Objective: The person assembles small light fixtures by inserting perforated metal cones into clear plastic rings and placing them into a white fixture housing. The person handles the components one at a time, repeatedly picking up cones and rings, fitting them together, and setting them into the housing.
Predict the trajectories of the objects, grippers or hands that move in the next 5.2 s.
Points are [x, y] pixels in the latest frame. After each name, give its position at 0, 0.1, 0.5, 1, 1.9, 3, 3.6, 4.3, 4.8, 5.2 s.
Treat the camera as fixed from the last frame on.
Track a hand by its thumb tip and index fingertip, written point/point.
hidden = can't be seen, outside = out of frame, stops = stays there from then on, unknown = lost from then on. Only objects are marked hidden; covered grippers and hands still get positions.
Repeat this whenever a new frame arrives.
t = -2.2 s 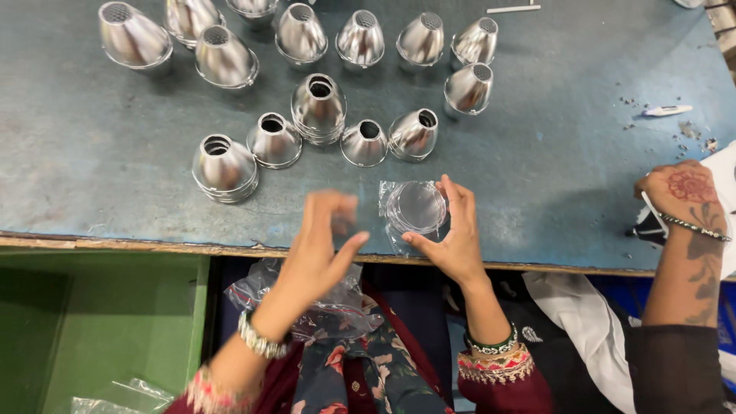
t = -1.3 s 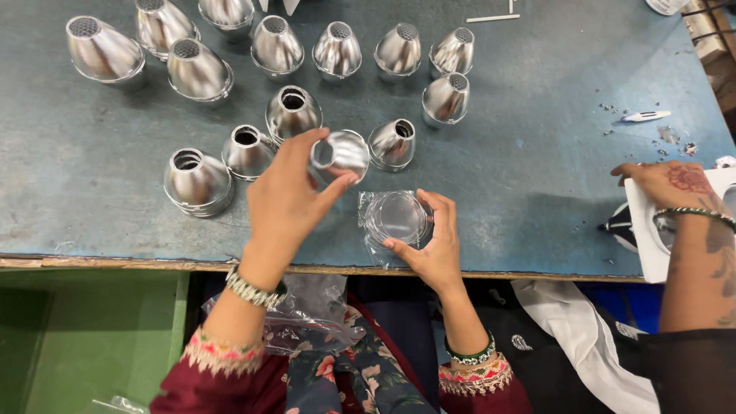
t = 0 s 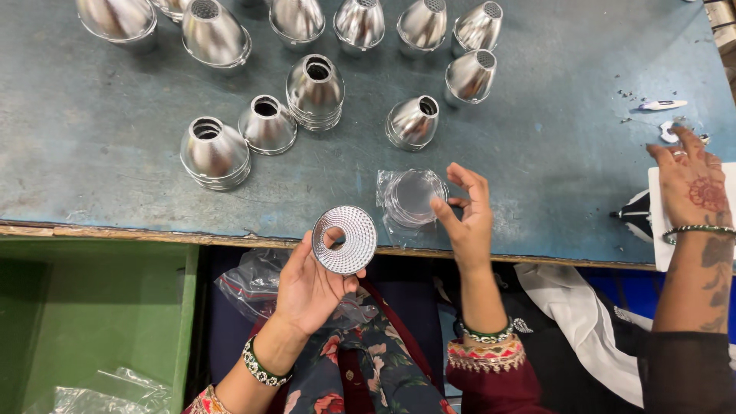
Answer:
silver metal reflector cone: [344, 239] [343, 240] [343, 246] [330, 240] [323, 240] [366, 260] [363, 266] [370, 266] stops
clear plastic disc: [416, 195] [418, 195] [419, 197] [435, 209] [368, 275] [392, 271] stops
left hand: [308, 233]/[346, 229] [306, 234]/[345, 229] [306, 238]/[342, 233] [295, 231]/[336, 229] [288, 233]/[338, 223] [345, 244]/[367, 224] [370, 284]/[377, 241] [383, 287]/[383, 242] [384, 286]/[384, 243] [381, 277]/[384, 240]
right hand: [430, 200]/[452, 163] [423, 225]/[444, 169] [424, 226]/[443, 167] [430, 244]/[462, 168] [366, 309]/[371, 228] [376, 298]/[398, 235] [375, 303]/[390, 250] stops

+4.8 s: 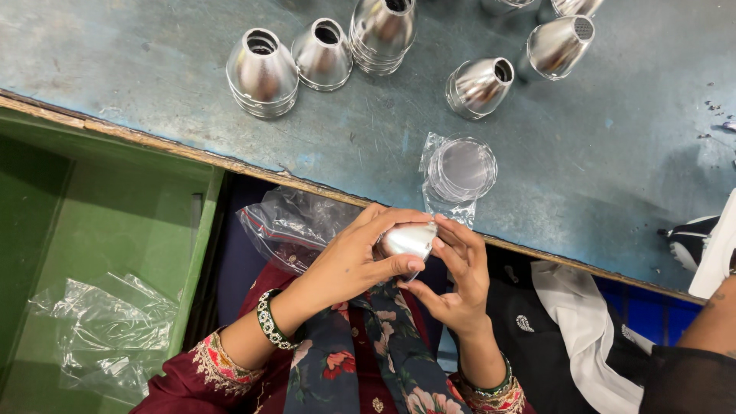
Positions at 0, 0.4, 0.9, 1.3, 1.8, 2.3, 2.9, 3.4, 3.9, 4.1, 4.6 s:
silver metal reflector cone: [408, 240] [408, 240] [424, 246] [430, 249] [425, 246] [421, 250] [419, 252] [413, 239] [437, 254] [434, 256] [427, 258]
clear plastic disc: [423, 250] [421, 250] [426, 253] [430, 260] [427, 265] [423, 271] [418, 272] [410, 247] [436, 271] [434, 274] [425, 264]
left hand: [419, 265]/[426, 219] [417, 255]/[425, 217] [420, 258]/[432, 218] [424, 268]/[418, 230] [424, 272]/[409, 240] [420, 276]/[404, 250] [420, 280]/[404, 250] [407, 260]/[388, 220] [439, 279]/[431, 227] [438, 286]/[427, 235] [412, 272]/[400, 223]
right hand: [399, 286]/[433, 239] [398, 280]/[430, 233] [421, 269]/[444, 234] [441, 261]/[455, 239] [444, 263]/[450, 247] [431, 276]/[437, 255] [425, 278]/[438, 261] [427, 270]/[453, 235] [453, 279]/[463, 255] [452, 281]/[463, 263] [471, 278]/[467, 245]

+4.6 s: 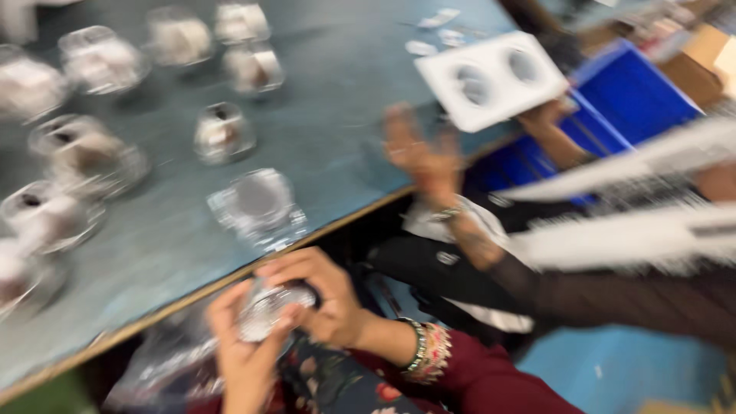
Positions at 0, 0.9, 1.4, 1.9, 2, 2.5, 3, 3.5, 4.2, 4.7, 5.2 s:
silver metal reflector cone: [271, 308] [239, 342] [254, 299] [223, 272] [210, 263] [139, 115] [162, 220] [215, 270] [231, 279] [231, 273] [230, 282]
clear plastic disc: [274, 314] [244, 341] [260, 297] [231, 270] [218, 261] [139, 114] [174, 219] [235, 282] [243, 283] [229, 269] [227, 277]
left hand: [287, 319]/[246, 290] [204, 315]/[233, 306] [213, 310]/[230, 275] [211, 283]/[213, 252] [198, 276]/[197, 243] [164, 248]/[143, 227] [173, 269]/[121, 230] [225, 297]/[214, 252] [226, 296]/[219, 255] [203, 275]/[260, 261] [205, 279]/[263, 270]
right hand: [285, 309]/[274, 280] [264, 325]/[245, 305] [289, 268]/[267, 253] [251, 309]/[216, 251] [243, 293]/[203, 236] [164, 149]/[133, 77] [212, 242]/[169, 174] [253, 280]/[245, 253] [263, 290]/[235, 252] [260, 293]/[249, 224] [248, 311]/[239, 250]

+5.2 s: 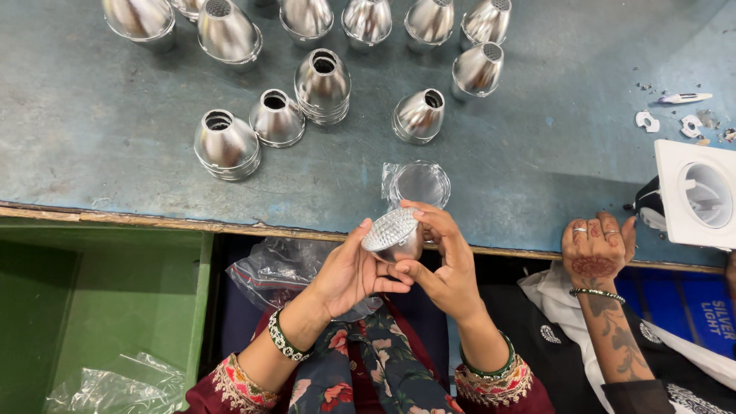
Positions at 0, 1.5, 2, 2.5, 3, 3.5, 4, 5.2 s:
silver metal reflector cone: [394, 235] [404, 266] [403, 216] [415, 48] [402, 71] [387, 68] stops
clear plastic disc: [390, 229] hidden [401, 207] [395, 147] [390, 101] [387, 65] stops
clear plastic disc: hidden hidden hidden hidden hidden hidden [437, 184] [429, 207]
left hand: [362, 221]/[404, 239] [409, 299]/[405, 245] [411, 250]/[399, 208] [427, 70]/[412, 29] [393, 81]/[400, 67] [435, 200]/[437, 146] [430, 212]/[446, 161] [424, 245]/[453, 173]
right hand: [396, 265]/[416, 213] [417, 269]/[419, 253] [460, 249]/[478, 200] [482, 188]/[484, 171] [480, 185]/[478, 174] [490, 190]/[491, 185] [501, 184]/[486, 188] [453, 213]/[446, 210]

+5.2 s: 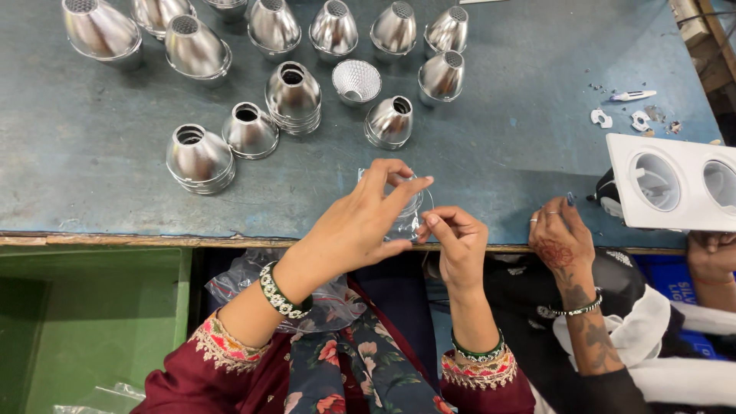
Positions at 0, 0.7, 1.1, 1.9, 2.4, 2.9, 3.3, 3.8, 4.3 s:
silver metal reflector cone: [389, 121] [389, 121] [389, 123] [416, 107] [412, 217] [405, 233] [400, 235] [397, 237] [387, 247]
clear plastic disc: [408, 212] [347, 201] [296, 175] [292, 180] [343, 211] [377, 237] [370, 242] [367, 244] [372, 249]
left hand: [405, 249]/[427, 177] [332, 230]/[327, 154] [290, 187]/[280, 136] [283, 194]/[286, 143] [350, 248]/[335, 174] [382, 280]/[380, 212] [378, 281]/[375, 215] [376, 282]/[371, 216] [379, 288]/[375, 221]
right hand: [432, 217]/[424, 214] [393, 206]/[378, 209] [386, 136]/[404, 107] [418, 124]/[433, 110] [418, 240]/[441, 191] [410, 251]/[418, 209] [403, 255]/[411, 212] [401, 256]/[406, 212] [393, 260]/[396, 217]

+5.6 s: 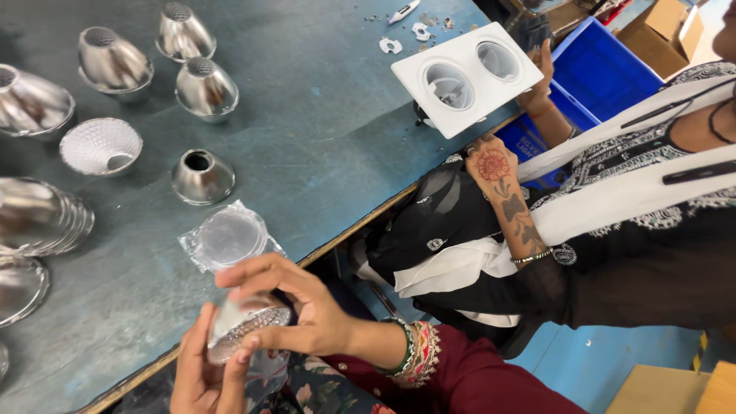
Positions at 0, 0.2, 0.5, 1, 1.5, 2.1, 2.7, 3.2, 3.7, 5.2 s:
silver metal reflector cone: [247, 325] [259, 326] [253, 320] [258, 319] [228, 332] [222, 364] [98, 146] [91, 130] [99, 106] [135, 107]
clear plastic disc: [251, 334] [262, 331] [261, 326] [264, 327] [242, 342] [228, 365] [127, 133] [97, 141] [104, 116] [143, 119]
left hand: [242, 349]/[206, 313] [253, 342]/[225, 304] [252, 342]/[223, 298] [256, 341]/[224, 298] [246, 349]/[222, 324] [209, 370]/[194, 342] [94, 311]/[80, 284] [134, 303]/[111, 291] [131, 305]/[105, 294] [209, 282]/[180, 262]
right hand: [253, 346]/[243, 306] [245, 339]/[241, 315] [242, 330]/[242, 312] [247, 329]/[250, 311] [269, 328]/[262, 298] [267, 313]/[233, 294] [111, 196]/[104, 74] [107, 166]/[65, 84] [120, 148]/[94, 71] [200, 184]/[210, 156]

